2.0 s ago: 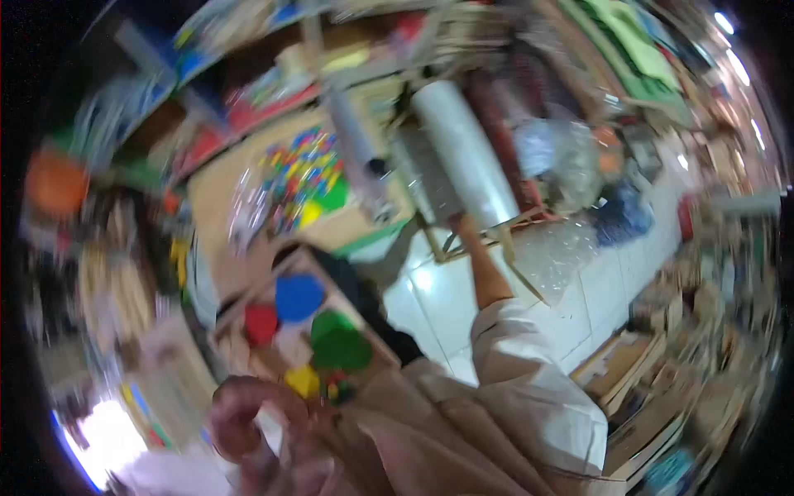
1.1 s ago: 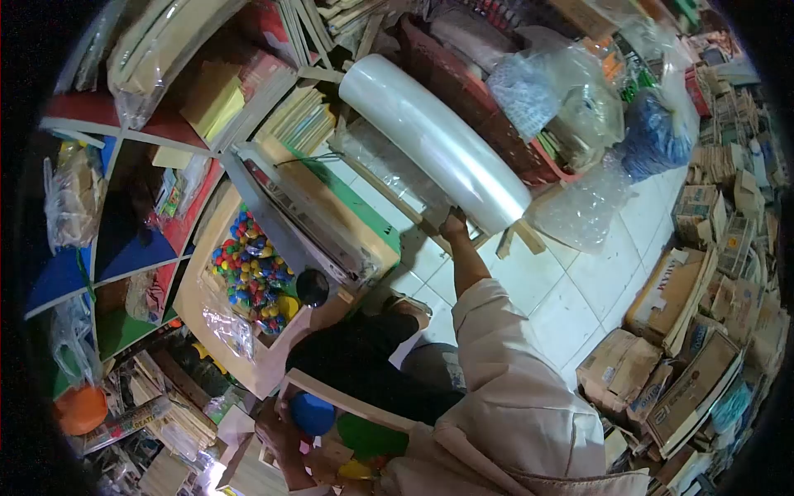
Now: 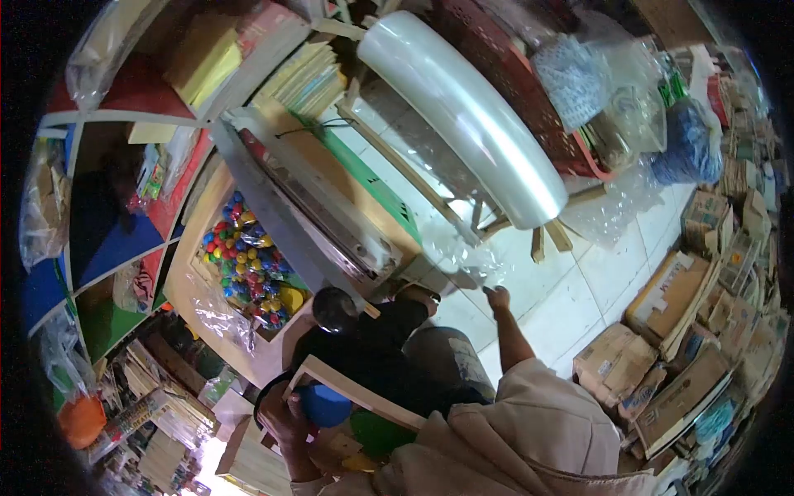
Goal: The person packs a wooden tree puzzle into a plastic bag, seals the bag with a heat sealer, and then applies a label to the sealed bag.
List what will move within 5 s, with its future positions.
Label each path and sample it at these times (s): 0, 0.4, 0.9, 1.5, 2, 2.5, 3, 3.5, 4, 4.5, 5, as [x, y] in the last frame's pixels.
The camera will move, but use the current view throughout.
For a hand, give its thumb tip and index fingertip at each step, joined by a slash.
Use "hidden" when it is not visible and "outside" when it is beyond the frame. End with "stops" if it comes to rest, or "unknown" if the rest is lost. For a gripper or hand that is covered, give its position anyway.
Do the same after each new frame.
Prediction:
wooden puzzle tray with coloured leaf pieces: [350, 424] [349, 422] [352, 423] [344, 418] [350, 416] [361, 430] [354, 405] stops
clear plastic wrapping sleeve: [409, 136] [409, 136] [416, 140] [419, 143] [407, 232] [401, 307] [304, 342] [257, 385] [270, 432] [234, 394] [253, 420]
small clear plastic scrap: [462, 254] [511, 260] stops
left hand: [293, 392]/[286, 382] [293, 395]/[286, 384] [288, 392]/[283, 383] [285, 388]/[281, 380] [298, 397]/[286, 386] [309, 423]/[295, 405] [263, 371]/[264, 358] [215, 399]/[217, 395] [184, 405]/[161, 383] [208, 433]/[190, 411] [262, 472]/[246, 456]
right hand: [483, 286]/[492, 281] [523, 262]/[540, 246] [462, 189]/[480, 172] [443, 187]/[455, 175] [417, 310]/[403, 292] [334, 390]/[325, 382] [288, 438]/[285, 425] [301, 471]/[296, 465] outside [293, 474]/[272, 467] [427, 458]/[440, 445]

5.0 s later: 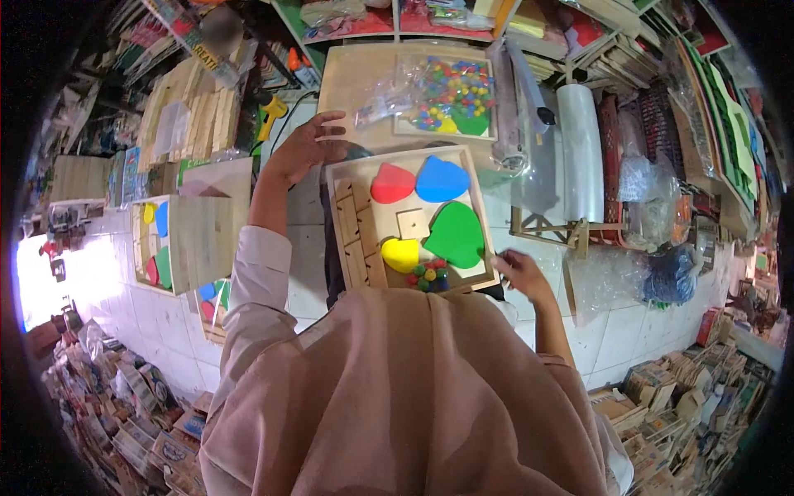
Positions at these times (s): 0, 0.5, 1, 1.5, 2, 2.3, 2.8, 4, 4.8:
wooden puzzle tray with coloured leaf pieces: [412, 223] [412, 223] [416, 205] [404, 215] [455, 165] [435, 137] [418, 96] [396, 88] [448, 107]
clear plastic wrapping sleeve: [416, 112] [417, 114] [433, 111] [444, 109] [445, 103] [430, 124] [420, 122] [420, 135] [460, 127]
left hand: [343, 145]/[344, 126] [341, 130]/[333, 98] [353, 129]/[366, 113] [356, 118]/[383, 78] [351, 166]/[368, 135] [365, 194]/[383, 160] [371, 223]/[386, 199] [352, 72]/[361, 80] [412, 93]/[416, 98]
right hand: [492, 255]/[499, 260] [486, 276]/[492, 274] [490, 263]/[486, 248] [504, 267]/[491, 252] [521, 209]/[516, 200] [501, 176]/[497, 169] [467, 129]/[464, 124] [553, 200]/[529, 197] [567, 211]/[578, 215]

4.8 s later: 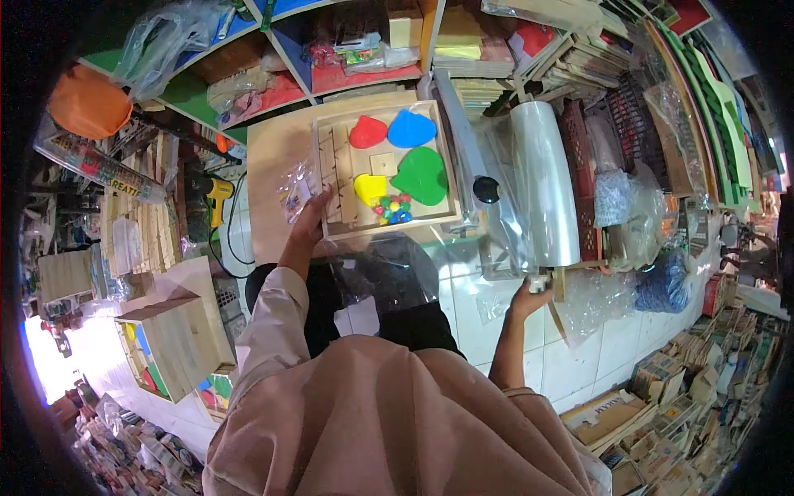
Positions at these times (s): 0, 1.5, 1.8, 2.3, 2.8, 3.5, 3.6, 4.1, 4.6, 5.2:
wooden puzzle tray with coloured leaf pieces: [386, 167] [383, 161] [382, 160] [383, 160] [380, 158] [367, 112] [368, 114] [365, 114] [367, 116] [304, 149]
clear plastic wrapping sleeve: [391, 211] [386, 203] [385, 205] [386, 202] [385, 191] [374, 149] [375, 150] [374, 152] [375, 156] [318, 198]
left hand: [327, 187]/[337, 185] [327, 179]/[336, 179] [328, 178]/[337, 177] [328, 178]/[335, 177] [326, 177]/[333, 176] [318, 132]/[328, 133] [319, 132]/[329, 133] [318, 131]/[326, 131] [318, 130]/[325, 131] [247, 192]/[261, 184]
right hand: [532, 272]/[545, 273] [459, 159]/[459, 154] [455, 164]/[457, 160] [447, 166]/[457, 147] [461, 108]/[461, 98] [461, 165]/[478, 133] [463, 176]/[475, 138] [460, 187]/[470, 147] [456, 184]/[468, 149] [459, 243]/[481, 207]

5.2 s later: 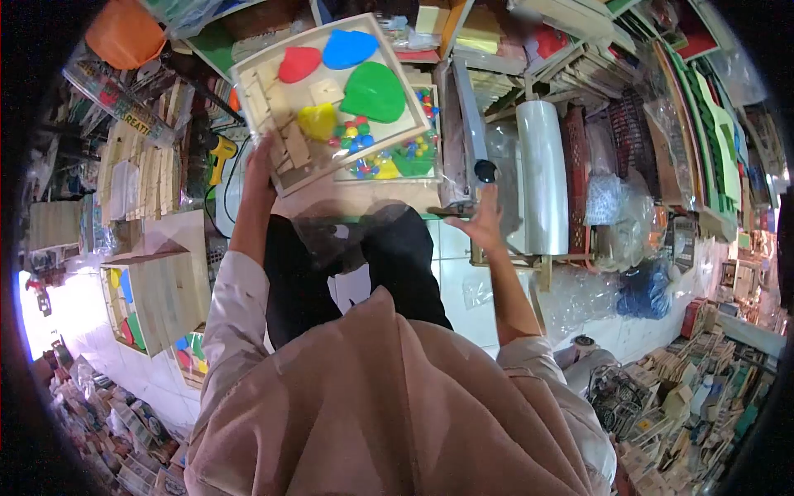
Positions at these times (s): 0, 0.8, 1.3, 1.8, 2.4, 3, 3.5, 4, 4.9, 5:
wooden puzzle tray with coloured leaf pieces: [330, 102] [279, 127] [221, 172] [253, 210] [341, 220] [345, 287] [341, 297] [342, 299] [344, 276] [344, 276]
clear plastic wrapping sleeve: [335, 149] [314, 180] [271, 210] [300, 239] [369, 243] [404, 276] [373, 292] [373, 290] [359, 271] [359, 271]
small clear label bag: [309, 146] [309, 146] [309, 146] [309, 146] [309, 146] [309, 146] [320, 143] [320, 142] [291, 165] [300, 172]
stack of printed paper labels: [306, 154] [306, 154] [306, 154] [306, 154] [306, 154] [306, 154] [310, 157] [310, 151] [281, 173] [288, 183]
left hand: [269, 132]/[282, 129] [265, 217]/[242, 188] [242, 279]/[187, 248] [239, 307]/[250, 282] [342, 381]/[355, 369] [270, 316]/[247, 302] [270, 308]/[246, 296] [267, 305]/[246, 292] [241, 208]/[245, 207] [264, 199]/[266, 197]
right hand: [458, 213]/[482, 184] [567, 202]/[566, 197] [603, 218]/[610, 219] [454, 245]/[418, 206] [396, 266]/[388, 255] [424, 290]/[425, 275] [361, 105]/[363, 102] [338, 119]/[335, 123] [299, 160]/[298, 147] [304, 172]/[303, 155]

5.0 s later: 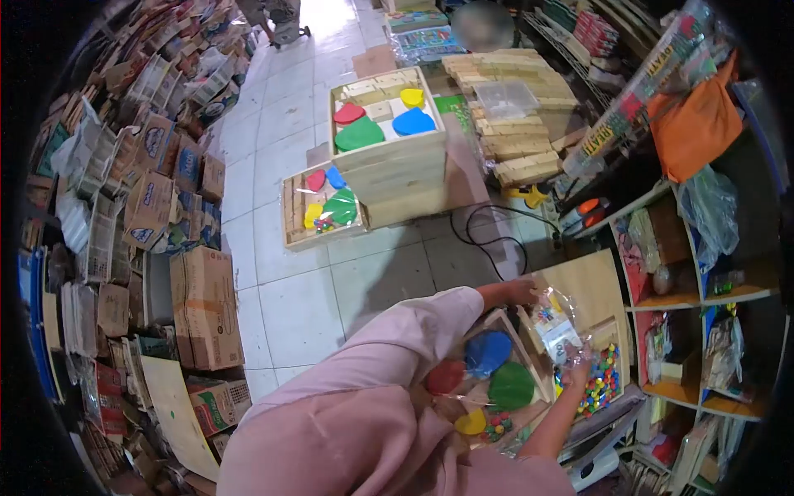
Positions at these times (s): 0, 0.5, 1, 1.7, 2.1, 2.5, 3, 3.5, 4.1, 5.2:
wooden puzzle tray with coloured leaf pieces: [478, 387] [478, 387] [496, 386] [453, 377] [463, 382] [467, 383] [466, 389] stops
clear plastic wrapping sleeve: [484, 397] [484, 397] [494, 392] [462, 394] [467, 397] [471, 400] [467, 416] [467, 416] [471, 431] [480, 489]
small clear label bag: [555, 322] [544, 302] [554, 298] stops
stack of printed paper labels: [557, 331] [605, 367] [584, 349] [543, 320] stops
single printed Pohon label: hidden hidden hidden hidden hidden [582, 347] [548, 444] [511, 467] outside [495, 484]
left hand: [534, 300]/[531, 296] [521, 277]/[516, 269] [542, 338]/[537, 330] [482, 309]/[482, 306] [496, 319]/[496, 318] [498, 322]/[496, 306] [547, 437]/[559, 422] [510, 466]/[529, 458] [496, 474]/[502, 480] [513, 457]/[537, 443]
right hand: [568, 344]/[578, 334] [599, 381]/[609, 378] [588, 362]/[594, 359] [569, 326]/[575, 328] [561, 334]/[568, 334] [595, 351]/[598, 353] [580, 450]/[582, 447] outside outside outside

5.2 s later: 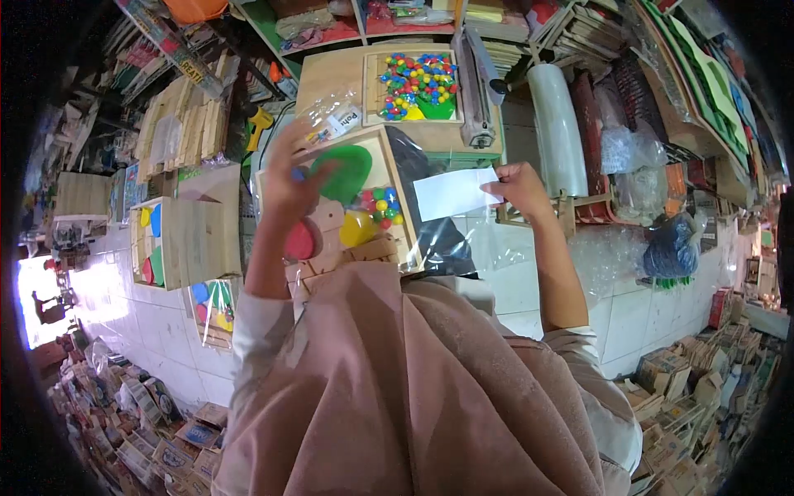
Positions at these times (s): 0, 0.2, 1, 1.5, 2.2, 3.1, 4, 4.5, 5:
wooden puzzle tray with coloured leaf pieces: [341, 211] [341, 215] [316, 201] [300, 220] [285, 230] [342, 193] [419, 87] stops
clear plastic wrapping sleeve: [397, 211] [384, 211] [353, 199] [329, 213] [335, 219] [396, 192] [444, 96] [435, 85] [433, 89]
grey heat sealer with black knob: [478, 87] [478, 87] [478, 87] [478, 87] [478, 87] [478, 87] [478, 87] [478, 66] [476, 68]
single printed Pohon label: [457, 193] [451, 199] [413, 193] [381, 215] hidden hidden hidden hidden hidden
left hand: [334, 168]/[316, 142] [272, 225]/[266, 226] [252, 228]/[261, 232] [245, 246]/[256, 245] [240, 258]/[253, 255] [284, 209]/[292, 209] [377, 82]/[380, 84] stops
right hand: [486, 189]/[485, 186] [479, 194]/[477, 189] [415, 197]/[406, 191] [367, 221]/[353, 215] [415, 136]/[422, 141] [481, 149]/[480, 150] [529, 136]/[532, 132] [479, 60]/[483, 67] [475, 70]/[480, 72]

